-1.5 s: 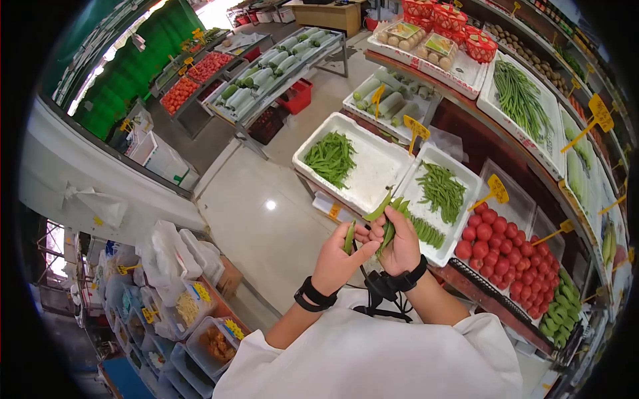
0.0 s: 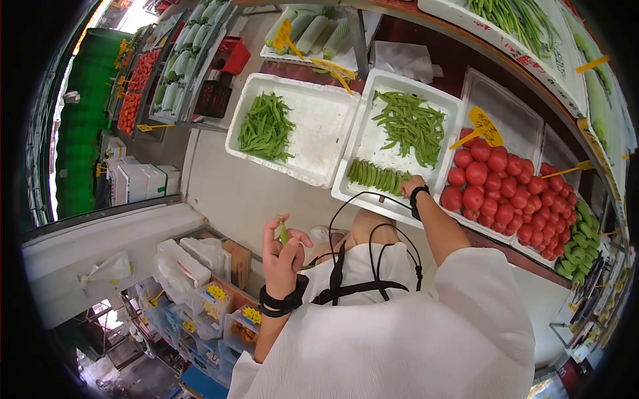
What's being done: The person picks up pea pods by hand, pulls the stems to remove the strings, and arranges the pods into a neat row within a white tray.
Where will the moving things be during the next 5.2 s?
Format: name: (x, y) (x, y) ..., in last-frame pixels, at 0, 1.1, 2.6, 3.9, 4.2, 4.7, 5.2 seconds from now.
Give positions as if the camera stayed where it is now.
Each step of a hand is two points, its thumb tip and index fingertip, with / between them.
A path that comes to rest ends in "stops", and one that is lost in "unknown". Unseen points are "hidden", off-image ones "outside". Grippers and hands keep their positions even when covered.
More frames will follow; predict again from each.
bunch of green pea pods: (404, 181) (397, 172) (350, 188) (407, 181) (407, 182) (412, 175) (334, 197)
left hand: (292, 238)/(287, 216) (279, 213)/(294, 203) (318, 212)/(322, 209) (304, 211)/(311, 203) (305, 213)/(311, 205) (300, 214)/(305, 204) (255, 217)/(251, 192)
right hand: (401, 184)/(403, 190) (390, 174)/(392, 177) (333, 195)/(333, 193) (404, 183)/(408, 184) (403, 185)/(409, 184) (404, 177)/(410, 177) (317, 212)/(315, 201)

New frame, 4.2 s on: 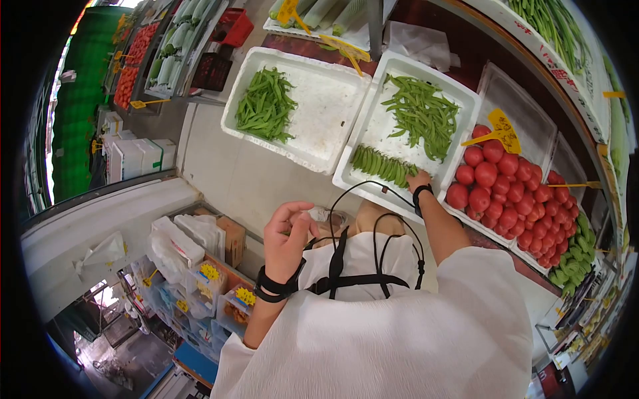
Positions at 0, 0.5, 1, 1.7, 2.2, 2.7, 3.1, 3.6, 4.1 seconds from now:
bunch of green pea pods: (412, 173) (419, 168) (341, 207) (344, 200) (428, 178) (417, 173) (417, 173) (422, 170) (327, 243)
small handful of pea pods: hidden hidden (282, 240) (276, 244) (277, 246) (281, 242) (282, 241) (284, 231) (261, 233)
left hand: (305, 216)/(312, 206) (300, 217)/(306, 205) (249, 227)/(244, 199) (258, 222)/(259, 205) (271, 214)/(275, 202) (276, 212)/(279, 199) (276, 211)/(279, 198) (273, 204)/(285, 192) (245, 208)/(249, 181)
right hand: (407, 175)/(414, 175) (410, 168)/(417, 169) (320, 222)/(319, 209) (323, 211)/(322, 208) (425, 164)/(427, 170) (414, 176)/(415, 179) (413, 177)/(416, 178) (412, 171)/(413, 177) (306, 244)/(309, 234)

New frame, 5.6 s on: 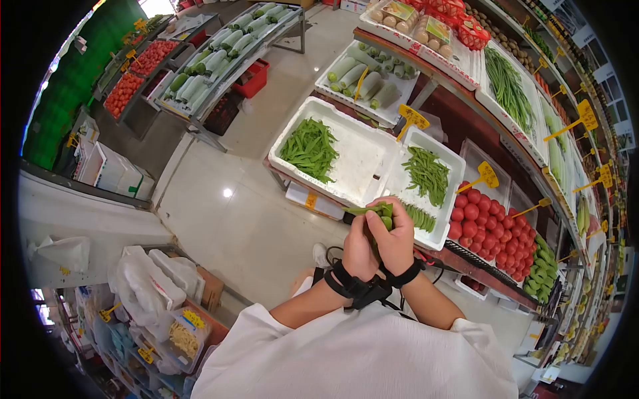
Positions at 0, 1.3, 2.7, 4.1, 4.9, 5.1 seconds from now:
bunch of green pea pods: (380, 215) (389, 228) (407, 185) (426, 193) (430, 190) (440, 188)
left hand: (364, 213)/(383, 206) (379, 215)/(391, 214) (402, 174)/(407, 183) (421, 183)/(427, 188) (425, 180)/(431, 185) (435, 179)/(437, 184)
right hand: (372, 215)/(374, 208) (392, 210)/(398, 202) (435, 219)/(436, 220) (423, 220)/(422, 220) (428, 208)/(428, 208) (446, 198)/(444, 195)

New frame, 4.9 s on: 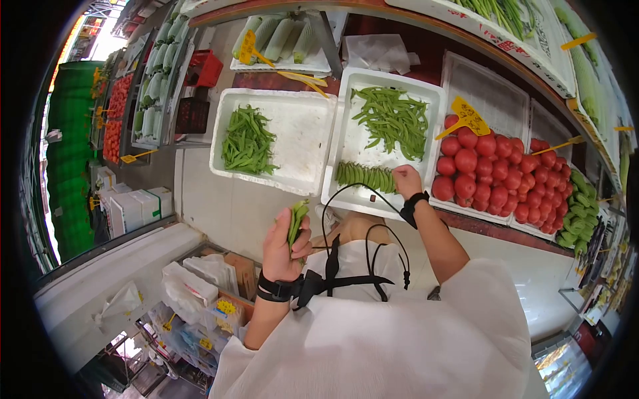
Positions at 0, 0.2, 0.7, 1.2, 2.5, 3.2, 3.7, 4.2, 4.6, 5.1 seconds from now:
bunch of green pea pods: (297, 221) (305, 219) (282, 235) (264, 252) (283, 281) (294, 256) (309, 248) (313, 244) (314, 244) (303, 237)
green pea pod: hidden hidden hidden (271, 241) (280, 249) (410, 187) (404, 182) (404, 183) (405, 182) hidden
left hand: (283, 211)/(299, 213) (291, 211)/(302, 212) (267, 227)/(274, 223) (248, 240)/(261, 236) (277, 261)/(284, 263) (287, 235)/(301, 233) (297, 228)/(311, 230) (301, 224)/(315, 226) (303, 224)/(316, 226) (291, 222)/(306, 224)
right hand: (393, 172)/(394, 171) (353, 207)/(351, 201) (325, 230)/(317, 214) (284, 243)/(282, 235) (291, 259)/(288, 241) (409, 182)/(409, 185) (406, 182)/(409, 180) (407, 185)/(409, 186) (404, 187)/(408, 189) (394, 184)/(396, 188)

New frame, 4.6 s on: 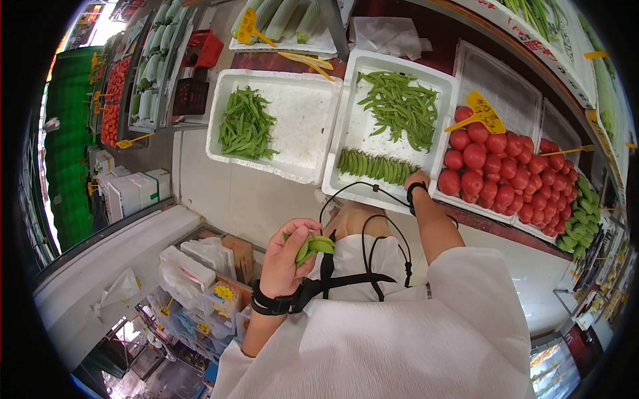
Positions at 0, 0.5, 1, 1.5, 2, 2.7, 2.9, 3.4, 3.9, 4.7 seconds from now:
bunch of green pea pods: (313, 247) (302, 240) (290, 254) (242, 283) (250, 298) (251, 293) (268, 295) (280, 274) (281, 258) (275, 227)
green pea pod: hidden hidden (307, 247) (245, 285) (232, 292) (235, 280) (254, 280) (312, 256) (419, 182) (416, 174)
green pea pod: hidden hidden hidden hidden hidden hidden hidden (281, 250) (282, 234) (274, 205)
left hand: (302, 226)/(317, 227) (289, 224)/(305, 226) (286, 245)/(293, 242) (233, 275)/(240, 268) (240, 294)/(252, 281) (245, 286)/(254, 277) (261, 286)/(271, 280) (275, 265)/(284, 261) (276, 250)/(288, 245) (271, 218)/(280, 213)
right hand: (408, 177)/(413, 180) (399, 176)/(401, 179) (317, 251)/(313, 242) (252, 293)/(244, 278) (242, 289)/(234, 280) (266, 295)/(257, 290) (282, 290)/(279, 281) (319, 271)/(319, 255) (420, 181)/(420, 182) (415, 177)/(414, 182)

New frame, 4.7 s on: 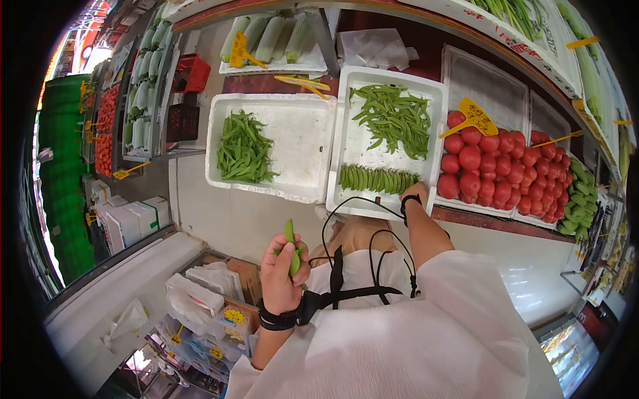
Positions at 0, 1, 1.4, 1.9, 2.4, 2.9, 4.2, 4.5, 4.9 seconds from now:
bunch of green pea pods: (293, 251) (300, 247) (303, 257) (298, 291) (283, 298) (294, 294) (285, 272) (293, 266) (298, 265)
green pea pod: (290, 230) (300, 227) (304, 236) (321, 274) (305, 286) (315, 281) (412, 186) stops
left hand: (287, 244)/(296, 238) (295, 241)/(304, 234) (298, 250)/(306, 242) (294, 273)/(307, 271) (270, 276)/(301, 271) (289, 275)/(303, 269) (271, 253)/(290, 240) (280, 247)/(299, 237) (286, 246)/(304, 238)
right hand: (414, 185)/(413, 189) (407, 188)/(416, 188) (359, 217)/(355, 210) (337, 274)/(330, 263) (325, 287)/(323, 275) (329, 283)/(331, 275) (409, 191)/(408, 188) stops

